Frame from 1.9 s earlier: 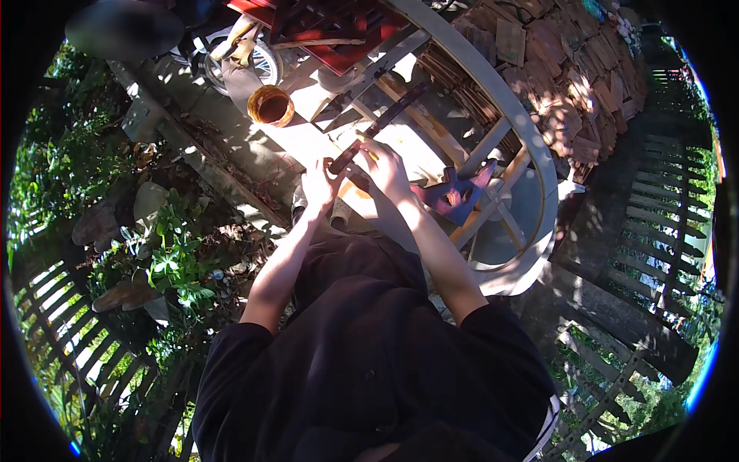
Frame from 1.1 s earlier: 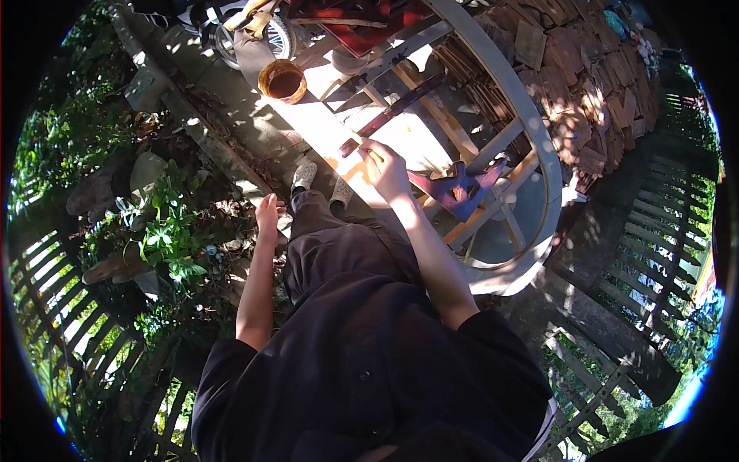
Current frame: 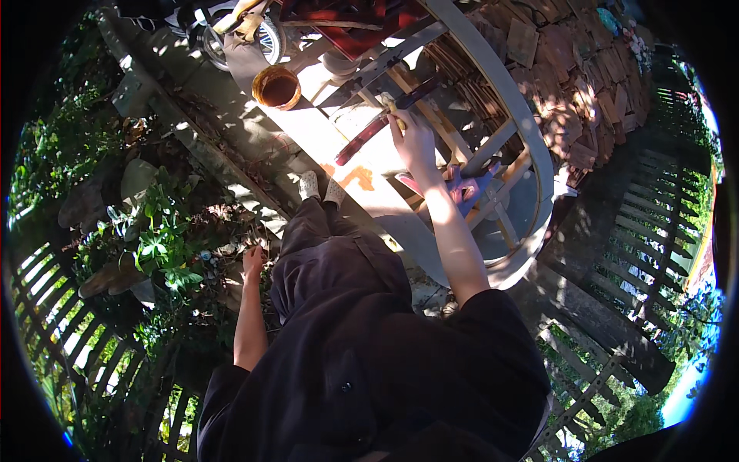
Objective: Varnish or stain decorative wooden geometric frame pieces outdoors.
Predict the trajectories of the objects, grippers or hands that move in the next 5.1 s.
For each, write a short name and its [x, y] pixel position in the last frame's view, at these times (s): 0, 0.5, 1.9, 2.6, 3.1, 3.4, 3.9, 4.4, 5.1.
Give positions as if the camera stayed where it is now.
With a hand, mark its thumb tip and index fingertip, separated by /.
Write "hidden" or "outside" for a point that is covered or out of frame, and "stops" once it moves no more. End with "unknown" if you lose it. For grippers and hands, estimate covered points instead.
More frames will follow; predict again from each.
yellow-handled paintbrush: [391, 110] [417, 101] [458, 67] [446, 82] [405, 82] [381, 92] [396, 119] [416, 134] [429, 71]
left hand: [259, 244]/[261, 247] [271, 208]/[271, 208] [329, 167]/[318, 167] [349, 178]/[350, 177] [358, 184]/[352, 186] stops
right hand: [390, 118]/[395, 113] [426, 94]/[426, 94] [453, 61]/[455, 64] [447, 77]/[448, 77] [403, 90]/[406, 89] [386, 79]/[386, 82] [391, 107]/[397, 108] [416, 126]/[418, 126] [416, 73]/[424, 78]

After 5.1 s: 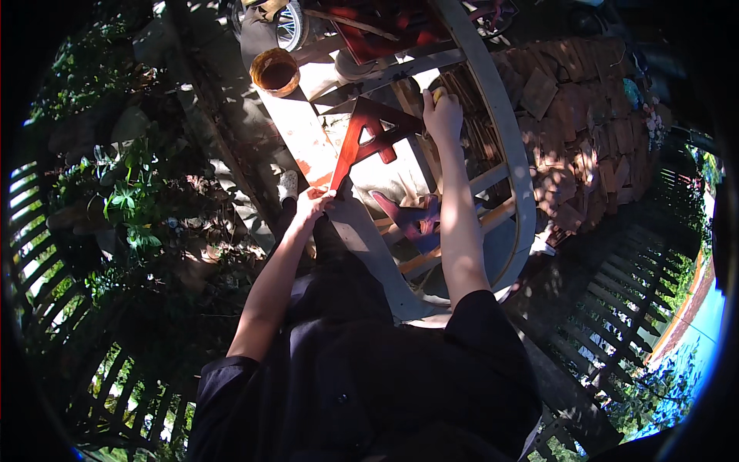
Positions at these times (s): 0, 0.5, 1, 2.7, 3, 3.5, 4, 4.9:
glossy red triangular wooden bracket: [372, 134] [363, 145] [376, 143] [277, 143] [260, 160] [260, 160] [260, 160] [206, 195]
yellow-handled paintbrush: [434, 95] [361, 96] [424, 90] [281, 70] [291, 81] [326, 55] [314, 54] [291, 54]
left hand: [335, 189]/[329, 189] [340, 192]/[335, 188] [348, 203]/[335, 190] [217, 167]/[225, 172] [271, 198]/[277, 205] [266, 197]/[265, 203] [275, 173]/[271, 163] [204, 197]/[208, 197]
right hand: [420, 94]/[428, 101] [352, 112]/[369, 100] [404, 88]/[410, 83] [270, 93]/[268, 83] [282, 82]/[286, 75] [324, 40]/[329, 48] [383, 31]/[388, 15] [284, 49]/[294, 49]

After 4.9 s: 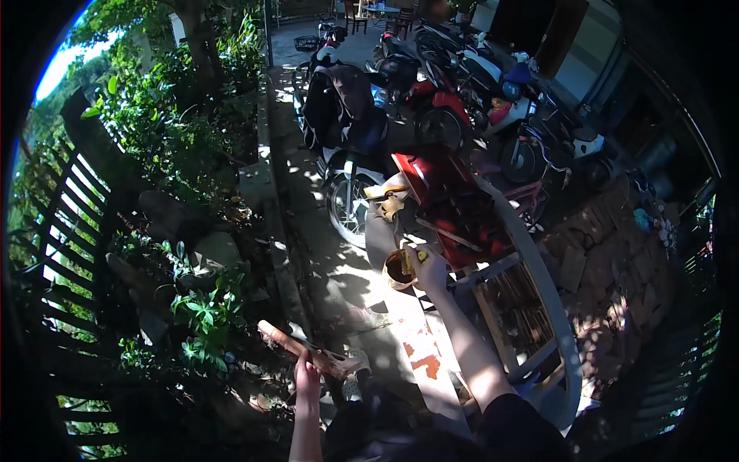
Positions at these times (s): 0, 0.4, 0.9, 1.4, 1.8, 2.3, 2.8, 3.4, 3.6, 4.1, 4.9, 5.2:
glossy red triangular wooden bracket: [306, 351] [346, 332] [425, 330] [435, 333] [452, 344] [439, 306] [462, 337] [427, 313] [413, 313] [411, 340] [412, 348] [418, 352]
yellow-handled paintbrush: [413, 256] [420, 252] [503, 284] [489, 300] [480, 313] [487, 379] [501, 296] [498, 392] [503, 389] [488, 366] [464, 348] [514, 337]
left hand: [304, 352]/[308, 354] [358, 353]/[350, 343] [413, 332]/[424, 335] [421, 334]/[427, 336] [424, 334]/[439, 336] [419, 322]/[431, 323] [435, 331]/[449, 335] [442, 315]/[413, 312] [428, 310]/[408, 311] [366, 342]/[380, 341] [364, 351]/[382, 351] [363, 350]/[381, 348]
right hand: [410, 251]/[415, 253] [417, 240]/[422, 247] [537, 272]/[520, 279] [511, 289]/[503, 297] [482, 307]/[484, 308] [499, 379]/[498, 381] [512, 292]/[510, 301] [513, 393]/[508, 397] [519, 389]/[514, 392] [500, 367]/[497, 369] [476, 339]/[475, 341] [521, 325]/[521, 331]

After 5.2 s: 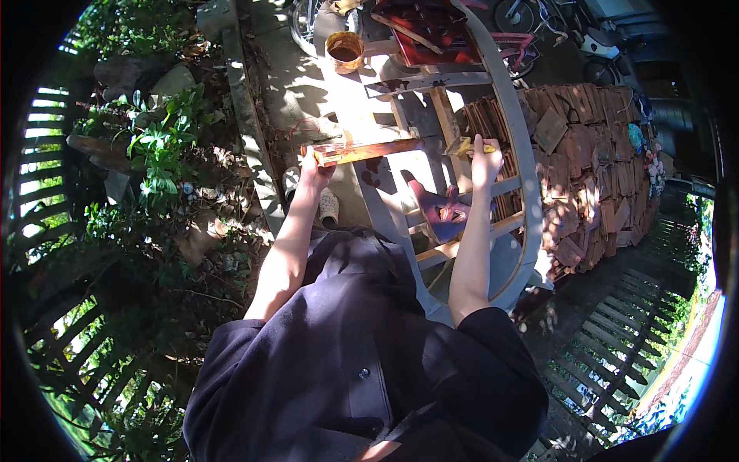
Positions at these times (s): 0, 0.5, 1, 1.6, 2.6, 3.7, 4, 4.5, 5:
glossy red triangular wooden bracket: [364, 151] [352, 148] [363, 142] [355, 147] [403, 67] [442, 116] [443, 116] [446, 112] [457, 102]
yellow-handled paintbrush: [469, 147] [388, 146] [429, 128] [414, 147] [448, 187] [394, 235] [396, 231] [384, 251] [385, 246]
left hand: [305, 146]/[323, 144] [301, 146]/[319, 146] [302, 143]/[317, 145] [301, 134]/[314, 138] [376, 87]/[397, 80] [419, 128]/[437, 126] [418, 129]/[435, 125] [422, 126]/[438, 121] [433, 116]/[450, 112]
right hand: [478, 134]/[478, 143] [398, 135]/[398, 138] [431, 124]/[432, 121] [409, 156]/[414, 140] [446, 174]/[457, 173] [402, 220]/[409, 224] [403, 216]/[409, 220] [391, 236]/[397, 241] [393, 231]/[399, 236]

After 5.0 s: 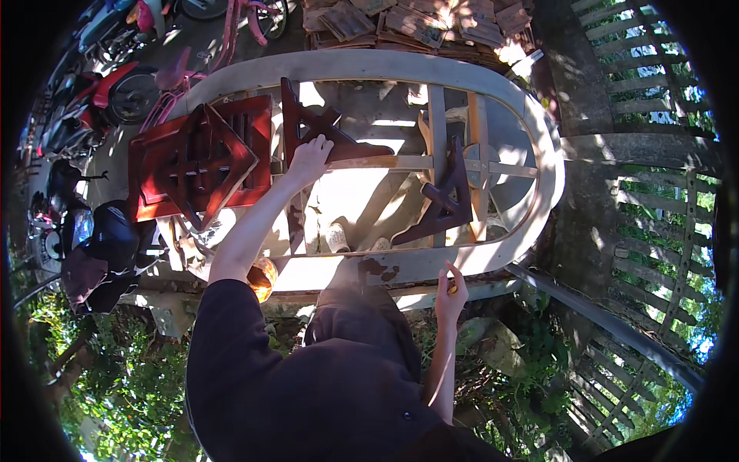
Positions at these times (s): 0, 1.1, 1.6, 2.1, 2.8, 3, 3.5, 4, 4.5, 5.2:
yellow-handled paintbrush: [451, 286] [448, 280] [446, 278] [433, 268] [423, 264] [422, 265] [421, 270] [427, 272] [432, 273] [491, 243]
left hand: [329, 165]/[328, 144] [324, 170]/[325, 154] [324, 169]/[325, 154] [325, 166]/[326, 151] [326, 166]/[328, 149] [322, 162]/[325, 149] [319, 158]/[325, 143] [320, 162]/[326, 142] [340, 164]/[335, 146] [412, 232]/[402, 231]
right hand: [442, 273]/[447, 266] [437, 266]/[441, 257] [433, 266]/[438, 256] [420, 255]/[423, 247] [409, 251]/[411, 242] stops

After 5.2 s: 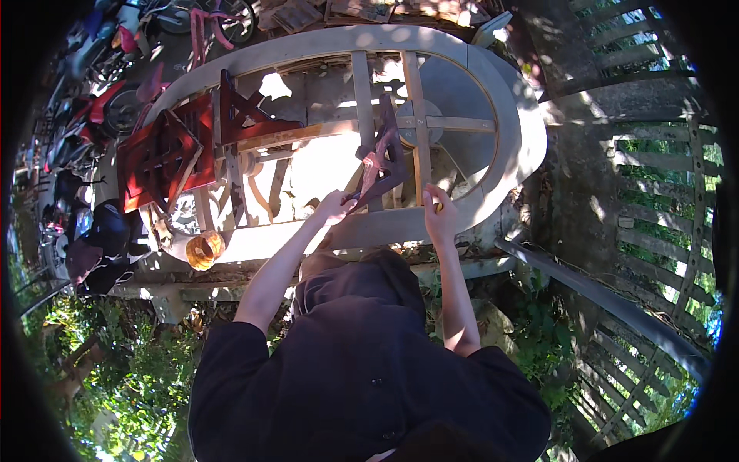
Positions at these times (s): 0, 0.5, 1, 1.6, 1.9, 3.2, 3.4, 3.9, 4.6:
yellow-handled paintbrush: [438, 204] [454, 185] [474, 193] [466, 181] [461, 181] [443, 217] [422, 218] [433, 210] [441, 213]
dull purplish triangular wooden bracket: [380, 162] [386, 164] [402, 161] [407, 165] stops
open can of varnish: [204, 249] [204, 249] [204, 249] [204, 249] [205, 247] [430, 225] [425, 228] [426, 227] [435, 229]
left hand: [356, 201]/[351, 202] [362, 205]/[350, 202] [370, 203]/[368, 204] [276, 208]/[269, 207] [196, 255]/[206, 250] [408, 240]/[406, 242] [412, 240]/[405, 238] [413, 237]/[403, 236] [421, 247]/[412, 244]
right hand: [428, 194]/[430, 188] [445, 176]/[446, 168] [466, 184]/[468, 178] [479, 168]/[466, 172] [474, 168]/[463, 178] [448, 216]/[451, 210] [433, 228]/[431, 222] [438, 214]/[434, 208] [469, 95]/[473, 76]

